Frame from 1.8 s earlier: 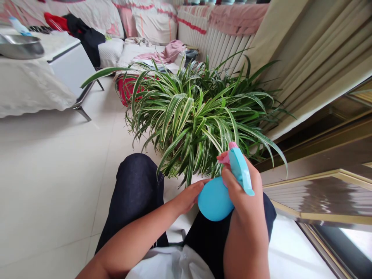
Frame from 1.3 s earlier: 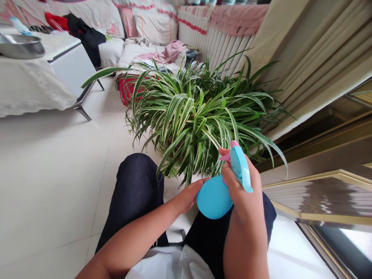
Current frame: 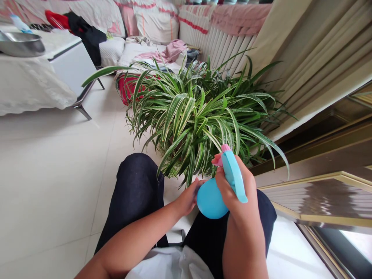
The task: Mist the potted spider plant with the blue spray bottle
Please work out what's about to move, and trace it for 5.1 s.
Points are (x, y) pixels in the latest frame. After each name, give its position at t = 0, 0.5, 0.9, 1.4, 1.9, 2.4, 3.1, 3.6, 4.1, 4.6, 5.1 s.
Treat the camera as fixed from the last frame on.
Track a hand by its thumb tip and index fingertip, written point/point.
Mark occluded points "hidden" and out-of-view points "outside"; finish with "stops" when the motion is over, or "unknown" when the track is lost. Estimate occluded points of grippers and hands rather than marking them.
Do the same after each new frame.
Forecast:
blue spray bottle with pink nozzle: (216, 194) (211, 195) (207, 195) (207, 196) (204, 198) (210, 191) (208, 191) (218, 190) (219, 190) (224, 193) (233, 196)
left hand: (201, 177)/(214, 181) (203, 179)/(212, 184) (201, 177)/(211, 178) (204, 180)/(212, 179) (204, 182)/(211, 184) (194, 173)/(205, 179) (199, 177)/(208, 182) (201, 133)/(201, 127) (207, 137)/(203, 145) (191, 174)/(189, 166) (193, 228)/(197, 213)
right hand: (218, 170)/(214, 160) (214, 172)/(208, 165) (204, 173)/(200, 156) (204, 173)/(198, 160) (198, 174)/(194, 159) (214, 165)/(212, 157) (208, 161)/(207, 156) (223, 161)/(224, 149) (223, 160)/(222, 151) (231, 162)/(232, 153) (243, 167)/(243, 154)

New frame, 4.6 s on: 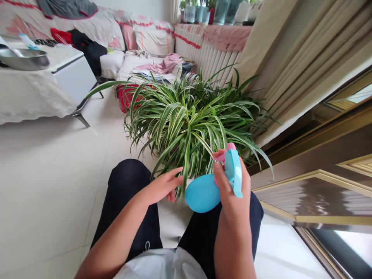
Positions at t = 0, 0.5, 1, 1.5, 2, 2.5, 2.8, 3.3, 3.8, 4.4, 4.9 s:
blue spray bottle with pink nozzle: (210, 190) (217, 192) (221, 189) (217, 189) (204, 182) stops
left hand: (184, 175)/(183, 168) (185, 227)/(191, 214) (203, 199)/(213, 192) (195, 191)/(208, 188) (192, 189)/(202, 189) (189, 185)/(200, 187) (190, 184)/(200, 191) (190, 185)/(201, 187) (192, 190)/(204, 185) stops
right hand: (216, 162)/(217, 155) (224, 166)/(226, 154) (233, 167)/(235, 157) (226, 166)/(225, 158) (201, 162)/(206, 148) (212, 160)/(217, 154) (212, 158)/(221, 149) (216, 157)/(224, 149) (203, 162)/(209, 150) (204, 162)/(212, 146) (207, 162)/(212, 155)

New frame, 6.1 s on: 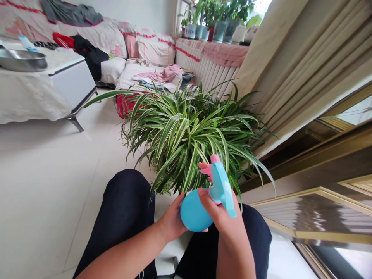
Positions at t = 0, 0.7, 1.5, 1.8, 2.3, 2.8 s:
blue spray bottle with pink nozzle: (201, 205) (197, 204) (195, 209) (196, 207) (193, 202) (191, 203)
left hand: (186, 190)/(204, 196) (186, 191)/(202, 196) (186, 193)/(202, 200) (189, 195)/(205, 201) (186, 190)/(193, 198) (182, 187)/(200, 194)
right hand: (200, 188)/(201, 165) (196, 184)/(194, 170) (191, 183)/(191, 175) (192, 182)/(195, 166) (183, 197)/(188, 166) (190, 186)/(195, 170)

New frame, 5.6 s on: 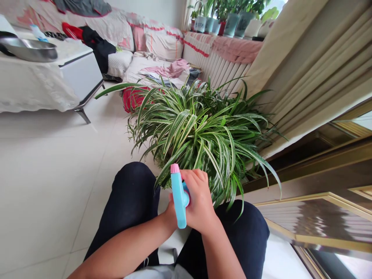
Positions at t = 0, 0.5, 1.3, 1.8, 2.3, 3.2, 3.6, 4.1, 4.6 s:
blue spray bottle with pink nozzle: (181, 198) (180, 192) (204, 204) (201, 200) (201, 199) (198, 194) (205, 193) (206, 195) (210, 204)
right hand: (178, 198)/(172, 180) (173, 195)/(174, 163) (198, 193)/(192, 168) (199, 177)/(195, 170) (202, 177)/(200, 173) (200, 175)/(200, 159) (208, 171)/(209, 157) (211, 172)/(214, 159) (213, 188)/(226, 165)

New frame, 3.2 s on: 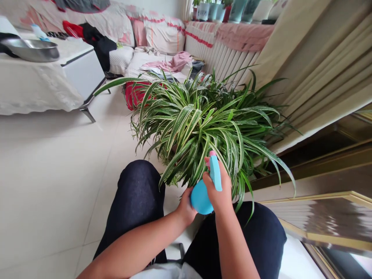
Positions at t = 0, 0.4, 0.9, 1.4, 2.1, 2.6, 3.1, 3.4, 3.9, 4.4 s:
blue spray bottle with pink nozzle: (204, 192) (211, 191) (212, 194) (217, 203) (222, 210) (223, 209) (226, 212) (214, 201) (210, 196) (204, 191)
left hand: (195, 186)/(201, 187) (196, 184)/(205, 185) (195, 183)/(206, 185) (199, 185)/(218, 193) (200, 187)/(221, 198) (202, 189)/(220, 197) (205, 195)/(220, 200) (199, 189)/(213, 191) (195, 184)/(207, 187) (192, 181)/(205, 185)
right hand: (205, 173)/(205, 156) (214, 169)/(215, 154) (218, 170)/(221, 157) (220, 187)/(235, 163) (232, 193)/(252, 170) (234, 192)/(239, 179) (238, 195)/(244, 168) (215, 183)/(224, 163) (213, 176)/(218, 164) (197, 185)/(206, 155)

